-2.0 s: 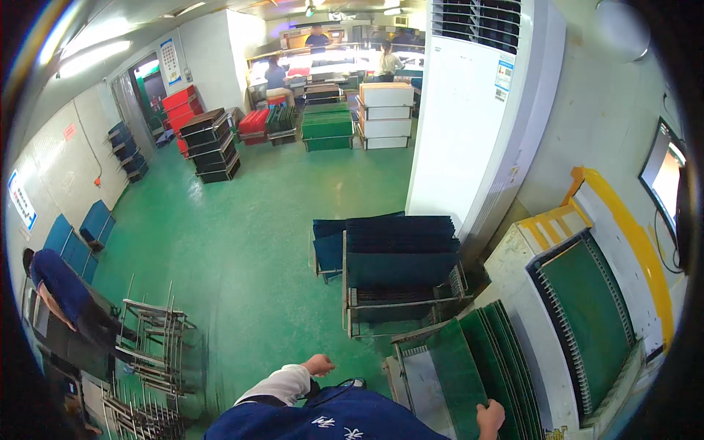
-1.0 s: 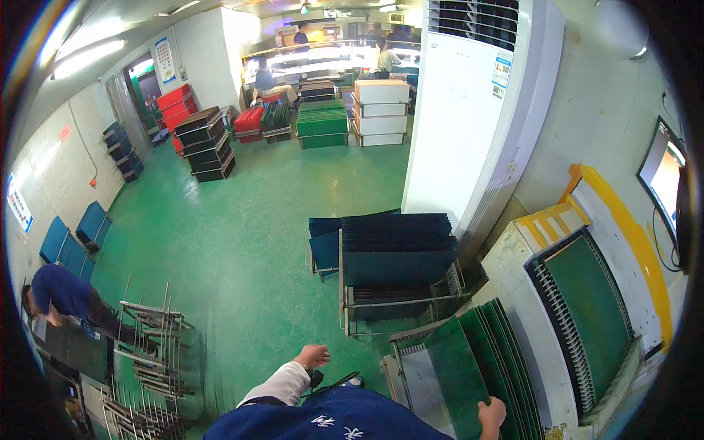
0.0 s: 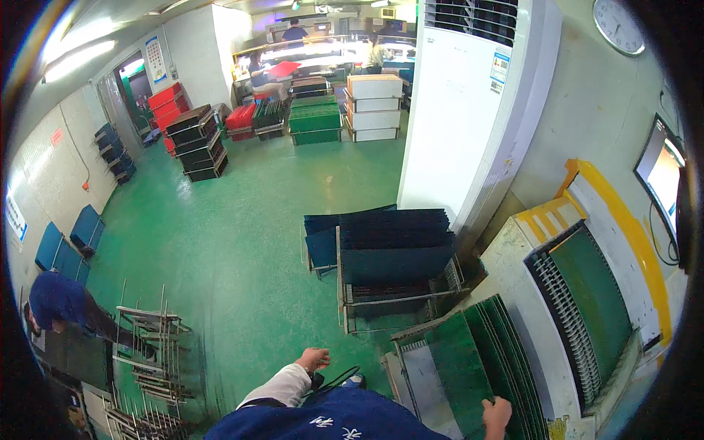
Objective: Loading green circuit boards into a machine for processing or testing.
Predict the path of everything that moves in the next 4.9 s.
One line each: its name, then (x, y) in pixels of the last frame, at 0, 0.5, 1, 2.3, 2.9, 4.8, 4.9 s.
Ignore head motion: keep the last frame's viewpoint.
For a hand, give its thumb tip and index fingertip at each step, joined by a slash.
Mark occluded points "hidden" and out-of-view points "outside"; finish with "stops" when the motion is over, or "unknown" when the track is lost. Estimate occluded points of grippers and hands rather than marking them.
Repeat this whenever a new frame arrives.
green circuit board: (460, 372) (541, 355) (557, 335) (548, 339) (552, 338) (568, 327) (571, 329)
left hand: (328, 353)/(329, 354) (339, 349)/(339, 352) (342, 348)/(342, 350) (341, 349)/(341, 351) (340, 350)/(339, 351) (333, 356)/(334, 355) (334, 357)/(335, 356)
right hand: (485, 404)/(493, 402) (549, 424)/(559, 422) (544, 422)/(546, 417) (535, 387)/(533, 383) (541, 383)/(537, 383) (550, 372)/(548, 370) (551, 370)/(550, 367)

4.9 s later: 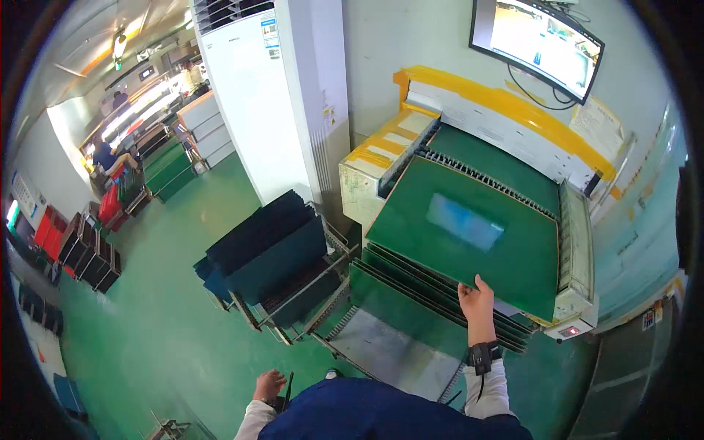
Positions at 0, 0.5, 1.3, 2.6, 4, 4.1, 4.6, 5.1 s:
green circuit board: (468, 231) (474, 225) (480, 218) (457, 205) stops
right hand: (478, 276)/(476, 274) (481, 266)/(478, 266) (480, 256)/(476, 256) (439, 302)/(440, 303) (443, 328)/(450, 317) stops

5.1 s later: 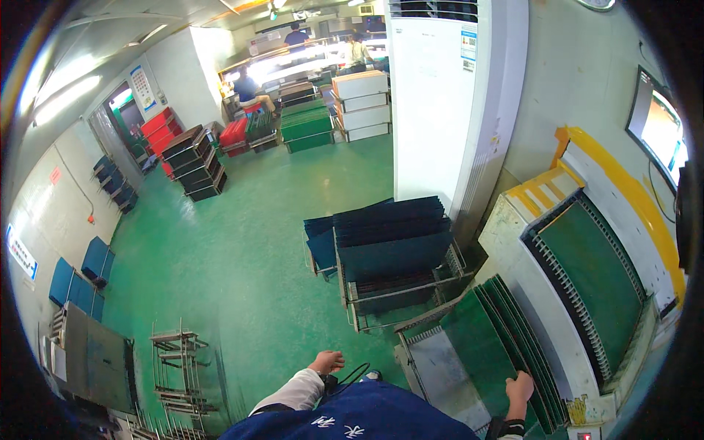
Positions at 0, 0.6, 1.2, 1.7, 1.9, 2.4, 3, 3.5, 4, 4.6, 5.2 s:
green circuit board: (484, 351) (484, 351) (484, 351) (484, 352) (484, 351) (483, 352) (478, 355) (502, 350) (590, 320) (566, 327) (571, 314)
right hand: (509, 382)/(519, 376) (509, 382)/(519, 375) (509, 382)/(519, 375) (508, 381)/(519, 375) (509, 381)/(519, 375) (509, 380)/(519, 376) (504, 383)/(514, 379) (546, 387)/(556, 380) (582, 402)/(583, 396) (555, 384)/(555, 379) (553, 360)/(554, 356)

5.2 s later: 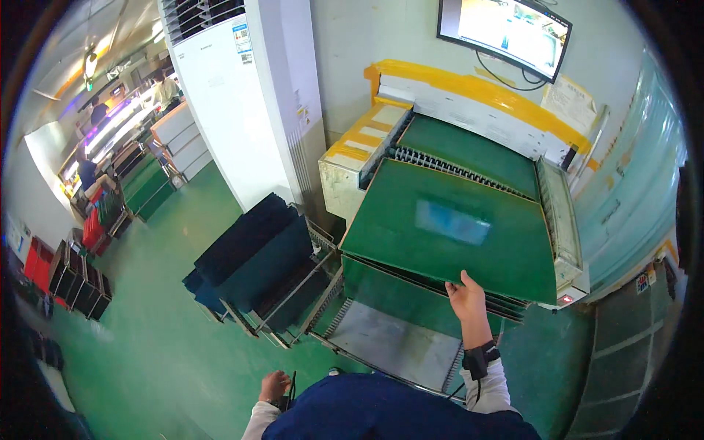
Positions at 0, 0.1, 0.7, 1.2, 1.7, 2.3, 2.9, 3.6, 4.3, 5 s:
green circuit board: (453, 225) (449, 224) (465, 209) (465, 203) (466, 199) (466, 198) (466, 197) (451, 186) stops
left hand: (281, 374)/(283, 375) (281, 375)/(283, 375) (283, 381)/(284, 379) (277, 379)/(280, 379) (277, 380)/(282, 380) (281, 384)/(283, 383) (284, 388)/(284, 386) (283, 392)/(282, 389) (284, 384)/(285, 381) (281, 381)/(283, 381)
right hand: (465, 273)/(464, 269) (462, 271)/(460, 269) (457, 259)/(453, 259) (456, 252)/(451, 254) (458, 248)/(452, 250) (459, 244)/(453, 247) (457, 240)/(454, 242) (450, 247)/(441, 248) (434, 296)/(435, 289) (432, 306)/(438, 299)

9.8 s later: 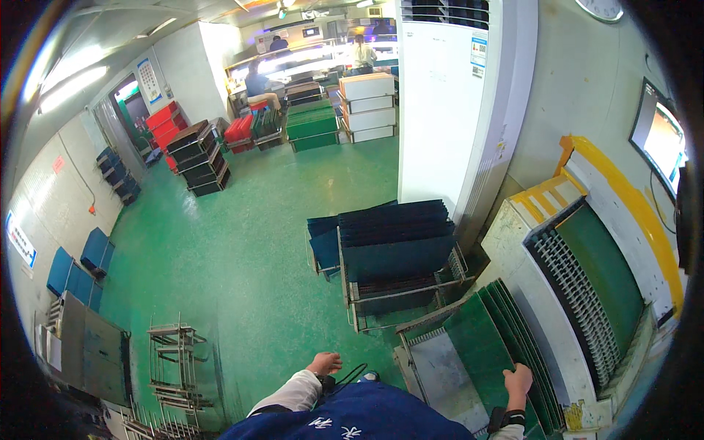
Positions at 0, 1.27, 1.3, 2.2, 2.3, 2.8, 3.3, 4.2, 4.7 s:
green circuit board: (484, 354) (581, 328) (580, 325) (575, 325) (577, 322) (575, 315) (579, 314) (580, 309) (583, 305)
left hand: (338, 355)/(339, 356) (358, 348)/(360, 348) (356, 348)/(357, 348) (341, 355)/(341, 352) (340, 354)/(341, 351) (337, 355)/(338, 354) (338, 356)/(339, 351) (336, 359)/(337, 357) (334, 356)/(335, 357)
right hand: (507, 373)/(516, 369) (559, 414)/(560, 410) (559, 410)/(561, 405) (557, 370)/(557, 368) (558, 367)/(558, 364) (554, 354)/(551, 353) (558, 350)/(552, 348) (563, 345)/(556, 342) (565, 341)/(559, 341)

